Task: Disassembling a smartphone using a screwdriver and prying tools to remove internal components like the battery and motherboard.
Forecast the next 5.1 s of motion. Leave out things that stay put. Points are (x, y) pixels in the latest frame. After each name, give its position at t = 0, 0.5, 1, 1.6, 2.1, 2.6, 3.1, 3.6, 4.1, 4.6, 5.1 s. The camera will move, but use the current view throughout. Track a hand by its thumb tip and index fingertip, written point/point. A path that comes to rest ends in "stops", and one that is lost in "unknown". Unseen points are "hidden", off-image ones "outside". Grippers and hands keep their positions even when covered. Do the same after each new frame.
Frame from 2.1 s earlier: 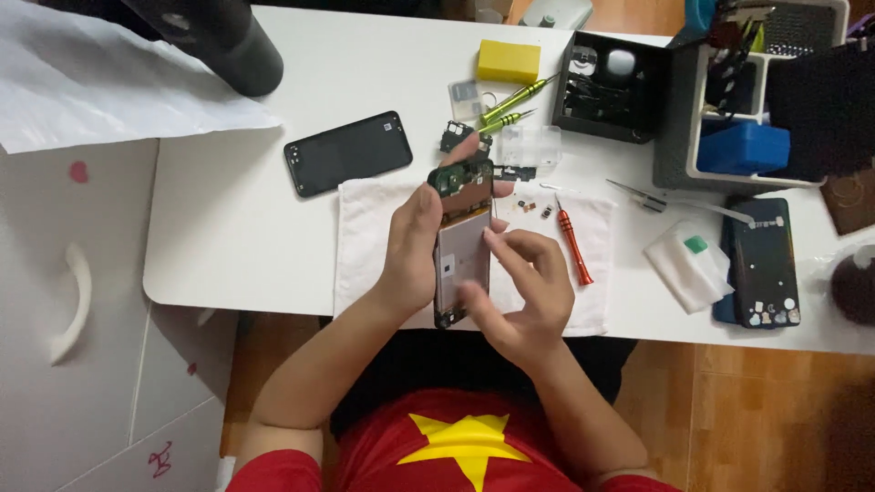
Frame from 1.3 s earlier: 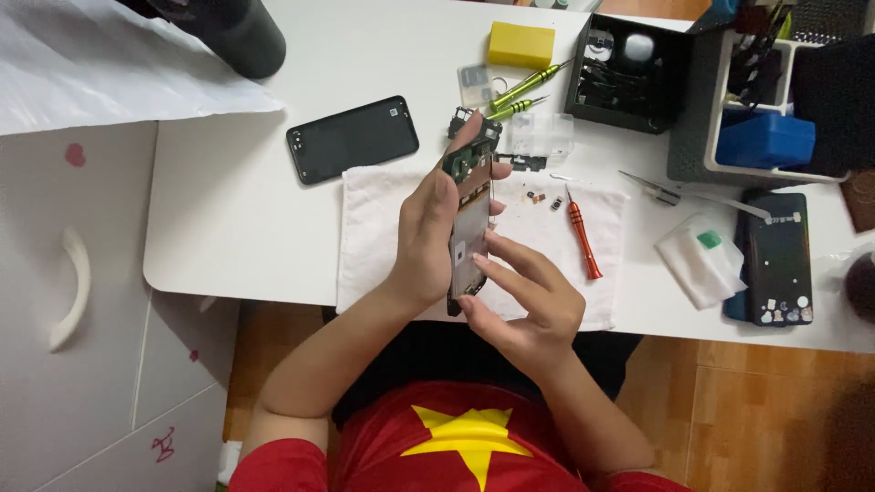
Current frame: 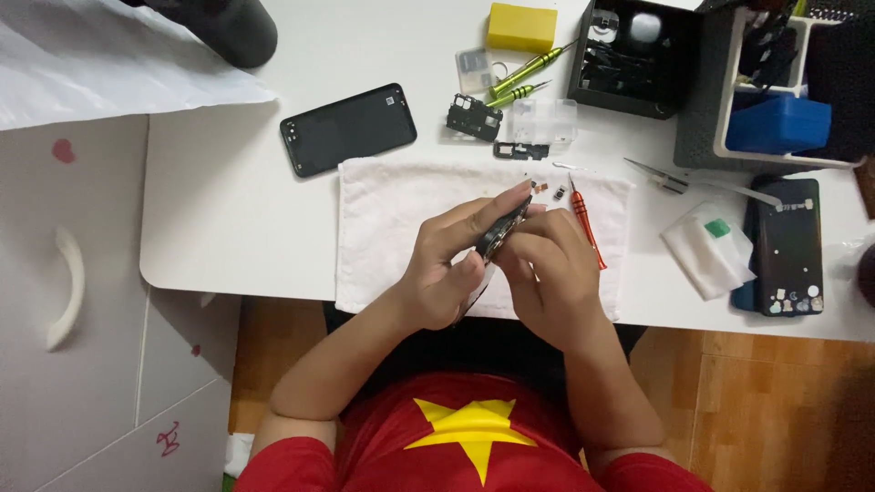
opened smartphone body: (496, 246) (492, 239) (493, 237) (491, 234) (493, 232) (491, 232) (467, 237) (392, 230) (402, 232) (396, 263) (425, 287)
silver phone battery: hidden hidden hidden hidden hidden hidden (467, 261) (409, 251) (414, 254) (421, 278) (447, 280)
left hand: (473, 259)/(528, 183) (474, 248)/(523, 176) (476, 247)/(523, 178) (473, 243)/(519, 172) (478, 245)/(521, 173) (476, 237)/(518, 171) (431, 232)/(473, 159) (316, 238)/(363, 141) (318, 203)/(376, 131) (308, 317)/(331, 215) (395, 365)/(410, 259)
right hand: (503, 238)/(502, 250) (501, 234)/(499, 249) (492, 240)/(499, 249) (498, 235)/(495, 251) (494, 245)/(488, 261) (492, 240)/(487, 256) (551, 242)/(550, 203) (559, 249)/(537, 204) (488, 278)/(484, 272) (489, 296)/(475, 271) (495, 283)/(473, 260)

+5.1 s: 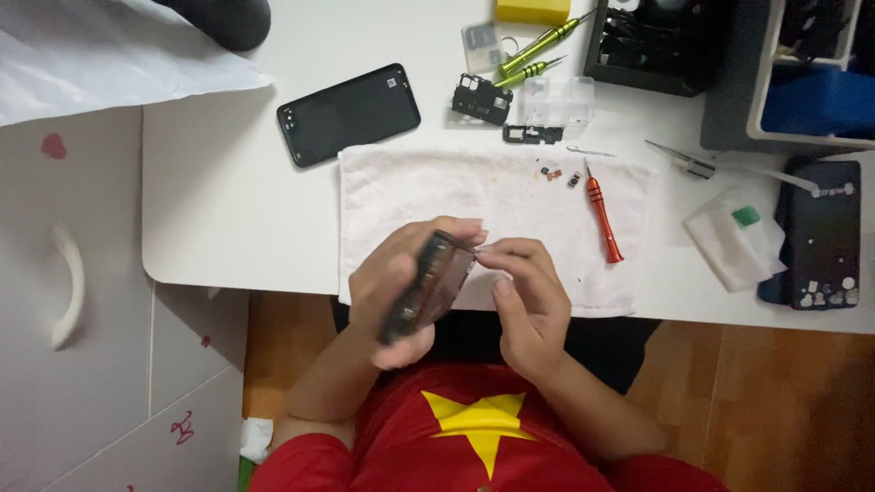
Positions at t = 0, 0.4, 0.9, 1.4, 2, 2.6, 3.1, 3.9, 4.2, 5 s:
opened smartphone body: (428, 286) (463, 288) (458, 297) (515, 262) (424, 223) (461, 213) (479, 210) (485, 216) (483, 210) (473, 210)
silver phone battery: (450, 282) hidden hidden hidden (432, 236) (455, 233) (471, 231) (479, 234) (475, 227) (468, 226)
left hand: (396, 371)/(409, 261) (446, 387)/(490, 284) (499, 354)/(503, 272) (529, 334)/(571, 265) (410, 185)/(424, 154) (459, 133)/(527, 132) (485, 161)/(541, 129) (498, 174)/(559, 129) (485, 156)/(541, 120) (474, 151)/(526, 116)
right hand: (504, 277)/(481, 253) (487, 263)/(475, 261) (546, 230)/(487, 189) (527, 228)/(481, 199) (453, 269)/(451, 209) (474, 234)/(502, 200) (508, 208)/(504, 196) (515, 206)/(515, 212) (612, 169)/(618, 156) (614, 159)/(614, 150)

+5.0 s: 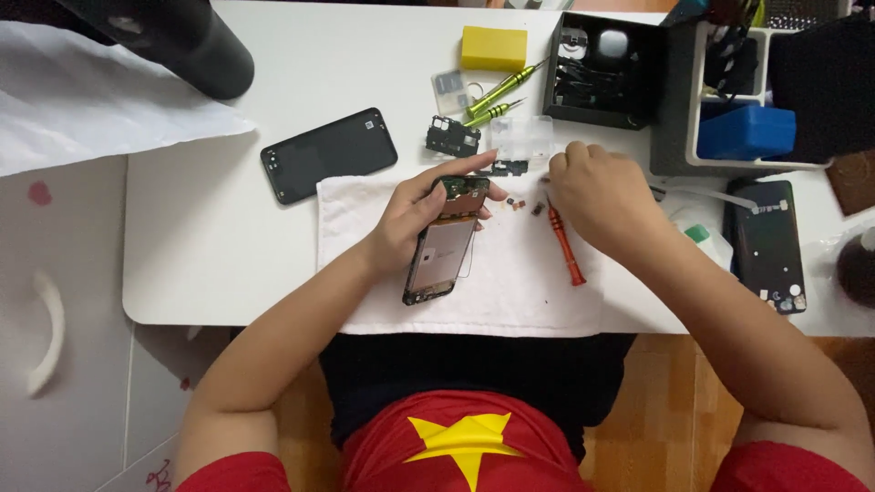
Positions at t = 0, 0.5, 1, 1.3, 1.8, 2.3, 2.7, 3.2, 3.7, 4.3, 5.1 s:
opened smartphone body: (446, 239) (440, 228) (439, 226) (437, 225) (435, 221) (435, 220) (433, 226) (430, 223) (431, 223) (433, 225) (447, 232)
silver phone battery: (442, 254) (435, 243) (435, 240) (433, 240) (432, 239) (432, 238) (438, 241) (435, 239) (438, 240) (438, 242) (452, 250)
thin metal prying tool: (547, 179) (550, 151) (518, 195) (499, 219) (502, 211) (501, 206) (472, 213) (478, 207) (476, 210) (473, 209) (520, 205)
left hand: (443, 186)/(488, 154) (437, 160)/(482, 146) (450, 159)/(482, 152) (453, 164)/(481, 151) (454, 170)/(474, 150) (451, 171)/(471, 147) (432, 178)/(455, 150) (420, 181)/(451, 154) (418, 185)/(452, 160) (421, 193)/(455, 166) (448, 221)/(482, 191)
right hand: (574, 187)/(574, 180) (575, 156)/(569, 156) (530, 179)/(520, 165) (508, 222)/(496, 195) (494, 209)/(474, 225) (494, 207)/(478, 216) (489, 216)/(463, 219) (489, 211)/(468, 211) (491, 213)/(471, 210) (493, 217)/(470, 214) (510, 213)/(500, 226)

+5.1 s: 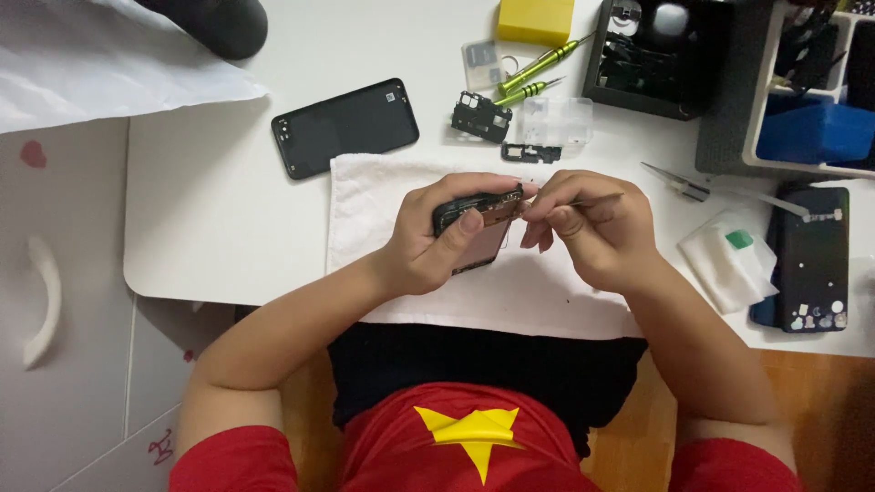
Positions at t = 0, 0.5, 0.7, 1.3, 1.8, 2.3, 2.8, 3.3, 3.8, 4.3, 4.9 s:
opened smartphone body: (479, 225) (487, 229) (486, 229) (472, 219) (464, 209) (469, 215) (474, 221) (474, 225) (474, 228) stops
silver phone battery: (483, 246) (492, 248) (491, 247) (476, 237) (468, 227) (468, 235) (470, 239) (470, 242) (470, 247) stops
thin metal prying tool: (570, 204) (577, 205) (578, 205) (572, 203) (566, 172) (557, 199) (533, 195) (533, 187) (536, 174) (539, 176) (533, 185)
left hand: (481, 214)/(521, 182) (488, 218)/(521, 190) (490, 219)/(519, 191) (480, 192)/(508, 165) (459, 162)/(490, 138) (463, 151)/(496, 138) (474, 153)/(506, 145) (468, 155)/(495, 148) (485, 162)/(509, 153) (495, 164)/(516, 158) (489, 163)/(509, 159)
right hand: (546, 206)/(532, 220) (547, 212)/(535, 229) (549, 212)/(537, 229) (555, 210)/(536, 233) (554, 190)/(537, 183) (554, 196)/(543, 198) (535, 185)/(524, 193) (523, 181)/(521, 186) (520, 174)/(518, 189) (521, 177)/(525, 182) (519, 181)/(524, 197)

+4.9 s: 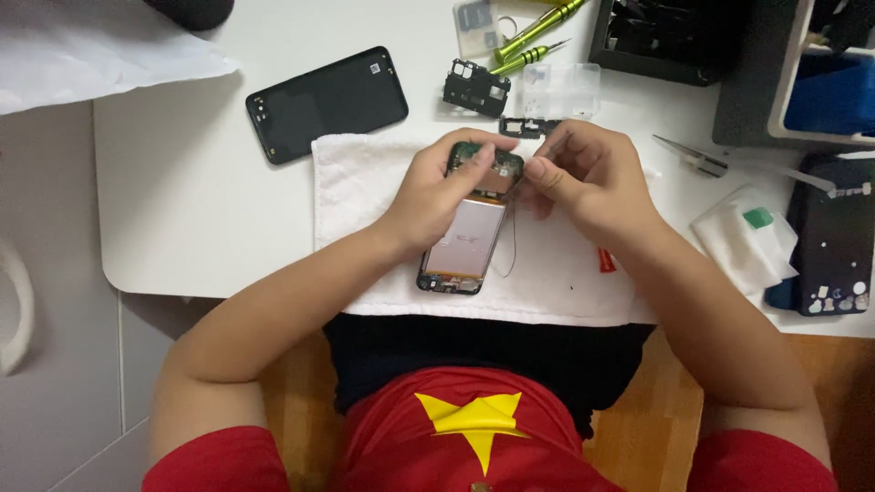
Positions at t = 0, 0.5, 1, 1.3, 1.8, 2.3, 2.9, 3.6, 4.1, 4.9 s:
opened smartphone body: (469, 219) (471, 213) (470, 214) (470, 215) (468, 212) (464, 200) (450, 186) (436, 178) (431, 172) (439, 189)
silver phone battery: (463, 238) (466, 234) (463, 236) (466, 236) (466, 235) (464, 226) (454, 205) (446, 197) (441, 189) (443, 212)
thin metal prying tool: (535, 164) (542, 155) (540, 158) (535, 164) (536, 168) (536, 174) (547, 172) (562, 170) stops
left hand: (486, 142)/(508, 136) (483, 141)/(509, 131) (477, 138)/(507, 132) (479, 138)/(508, 130) (476, 137)/(502, 131) (461, 123)/(492, 114) (436, 111)/(466, 96) (396, 113)/(428, 89) (384, 127)/(415, 97) (372, 161)/(427, 118)
right hand: (519, 160)/(525, 178) (532, 148)/(527, 160) (530, 150)/(526, 165) (524, 167)/(521, 179) (522, 170)/(519, 182) (530, 169)/(524, 181) (569, 133)/(581, 111) (465, 246)/(475, 208) (430, 235)/(466, 193) (474, 177)/(460, 168)

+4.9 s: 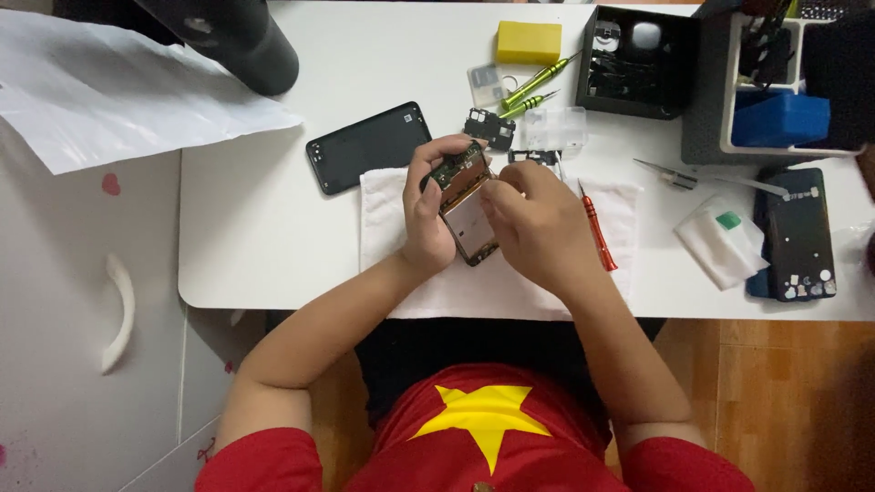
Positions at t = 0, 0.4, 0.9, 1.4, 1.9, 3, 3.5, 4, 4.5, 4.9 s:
opened smartphone body: (468, 204) (471, 211) (477, 221) (470, 207) (459, 194) (438, 263) (369, 338) (443, 303) (468, 289) (477, 285)
silver phone battery: (472, 221) (475, 230) (483, 240) (489, 248) (552, 238) (579, 165) (398, 213) stops
left hand: (421, 181)/(458, 150) (434, 224)/(482, 175) (462, 254)/(505, 198) (432, 203)/(476, 166) (408, 157)/(447, 135) (376, 217)/(401, 199) (289, 309)/(317, 285) (373, 276)/(400, 259) (431, 272)/(452, 256) (448, 278)/(466, 256)
right hand: (492, 196)/(482, 188) (505, 216)/(484, 207) (508, 227)/(492, 222) (483, 243)/(497, 231) (587, 230)/(597, 222) (577, 169)/(582, 147) (402, 205)/(386, 182) (463, 266)/(451, 242) (477, 256)/(477, 246) (488, 244)/(488, 244)

